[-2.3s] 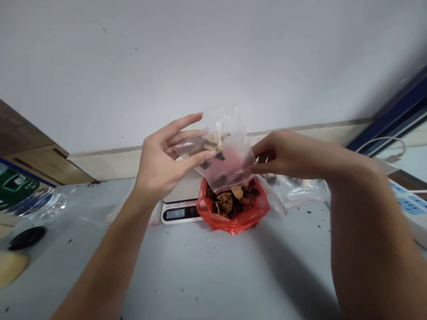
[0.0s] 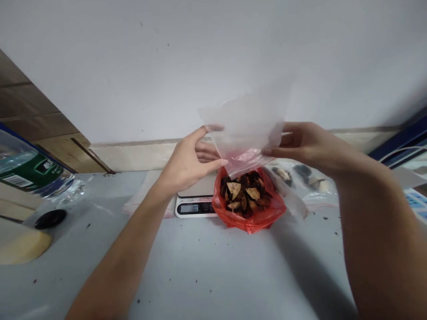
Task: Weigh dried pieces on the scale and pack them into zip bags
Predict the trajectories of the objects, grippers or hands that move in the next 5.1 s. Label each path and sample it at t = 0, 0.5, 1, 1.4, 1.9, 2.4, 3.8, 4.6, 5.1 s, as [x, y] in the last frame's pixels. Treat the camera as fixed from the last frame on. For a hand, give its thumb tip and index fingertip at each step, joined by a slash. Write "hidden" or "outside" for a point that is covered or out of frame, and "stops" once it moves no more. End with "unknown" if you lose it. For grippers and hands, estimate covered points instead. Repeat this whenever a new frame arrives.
clear zip bag: [246, 126] [206, 145] [137, 193] [145, 197] [155, 197] [146, 193] stops
clear zip bag with dark dried pieces: [288, 187] [288, 187] [288, 187] [288, 187] [296, 185] [304, 184] [213, 169] [212, 180] [219, 172]
left hand: [231, 158]/[224, 128] [201, 128]/[196, 138] [135, 170]/[129, 186] [158, 193]/[164, 182] [171, 189]/[169, 168] [256, 203]/[260, 201] [195, 151]/[186, 134] [209, 176]/[212, 185] [214, 156]/[219, 167]
right hand: [254, 157]/[261, 152] [236, 163]/[245, 156] [144, 205]/[146, 209] [155, 215]/[154, 215] [204, 192]/[203, 197] [296, 170]/[280, 164] [239, 179]/[254, 183] [226, 175]/[233, 180] [226, 174]/[223, 177]

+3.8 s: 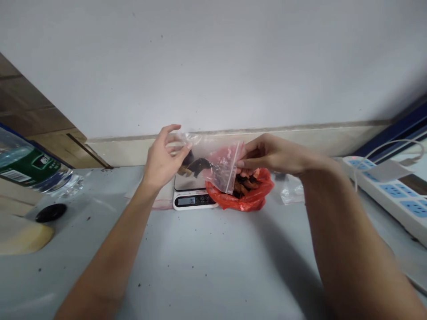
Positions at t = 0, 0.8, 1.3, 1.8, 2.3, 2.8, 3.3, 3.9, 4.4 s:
clear zip bag with dark dried pieces: [208, 163] [207, 173] [214, 165] [224, 146] [254, 139] [242, 128] [121, 183] [143, 190] [152, 190]
left hand: [191, 145]/[183, 128] [205, 169]/[208, 178] [210, 150]/[214, 160] [199, 131]/[188, 121] [242, 117]/[234, 122] [209, 134]/[197, 138] [131, 160]/[126, 174] [162, 185]/[167, 170] [192, 166]/[191, 173]
right hand: [234, 171]/[248, 175] [221, 168]/[228, 172] [222, 167]/[218, 170] [242, 166]/[227, 148] [255, 163]/[249, 156] [250, 127]/[257, 126] [139, 180]/[137, 186] [156, 212]/[147, 214] [216, 190]/[220, 202]

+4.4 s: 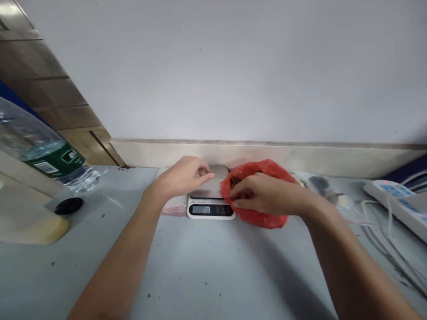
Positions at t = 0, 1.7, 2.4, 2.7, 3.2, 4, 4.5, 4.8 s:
clear zip bag with round pale and dark pieces: [332, 196] hidden [241, 165] [239, 178] [239, 178] [251, 177] [276, 141] [281, 156]
left hand: [212, 173]/[208, 180] [282, 141]/[276, 125] [216, 141]/[209, 128] [249, 175]/[237, 183] [226, 171]/[225, 184] [247, 153]/[246, 166] [239, 134]/[227, 122] [251, 141]/[244, 124]

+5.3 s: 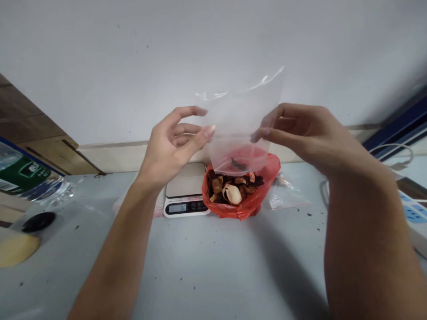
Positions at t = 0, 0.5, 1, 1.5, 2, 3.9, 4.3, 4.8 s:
clear zip bag with round pale and dark pieces: [240, 124] [210, 132] [149, 151] [135, 195] [147, 199] [154, 198] stops
clear zip bag with pale dried slices: [288, 191] [288, 191] [288, 191] [288, 191] [288, 191] [308, 143] [224, 170] [198, 156]
left hand: [220, 129]/[210, 116] [194, 125]/[188, 121] [133, 155]/[127, 165] [135, 180]/[137, 178] [159, 193]/[162, 171] [232, 152]/[223, 164] [214, 143]/[205, 140] [174, 135]/[163, 131]
right hand: [250, 139]/[260, 142] [227, 162]/[231, 151] [174, 146]/[179, 145] [139, 215]/[141, 217] [156, 226]/[157, 238] [311, 130]/[321, 118] [222, 165]/[232, 145] [214, 163]/[230, 165]

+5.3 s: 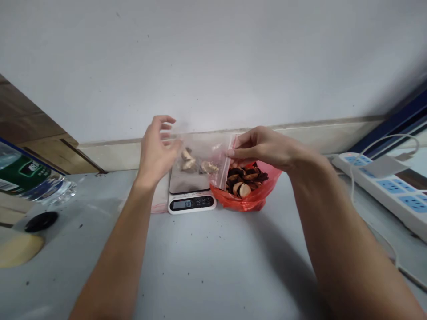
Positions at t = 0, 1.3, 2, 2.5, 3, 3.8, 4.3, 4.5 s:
clear zip bag with pale dried slices: [204, 160] [210, 159] [225, 139] [245, 134] [255, 129] [232, 131] [176, 150] [122, 172]
left hand: [186, 137]/[178, 126] [211, 147]/[214, 157] [210, 121]/[195, 114] [250, 129]/[231, 111] [238, 146]/[233, 138] [212, 120]/[204, 124] [148, 146]/[145, 145] [123, 162]/[120, 173]
right hand: [220, 164]/[237, 163] [217, 163]/[213, 164] [253, 163]/[265, 165] [259, 146]/[261, 152] [260, 144]/[265, 152] [238, 146]/[245, 149] [192, 138]/[201, 137] [142, 170]/[138, 174]

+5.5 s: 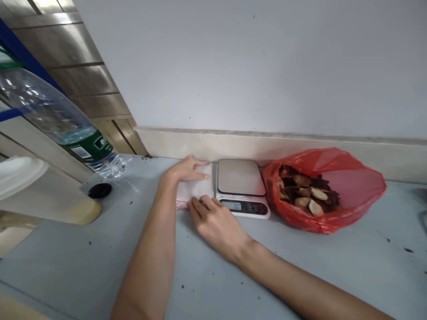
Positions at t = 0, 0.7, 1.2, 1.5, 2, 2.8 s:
clear zip bag with pale dried slices: [197, 185] [194, 173] stops
left hand: [208, 178]/[209, 164] [240, 164]/[239, 162] [232, 179]/[233, 178] [223, 176]/[224, 186] [226, 177]/[227, 186] [233, 185]/[236, 189]
right hand: [197, 211]/[191, 210] [291, 177]/[275, 180] [308, 190]/[294, 185] [313, 185]/[303, 184] [314, 184]/[303, 177] [310, 191]/[306, 197]

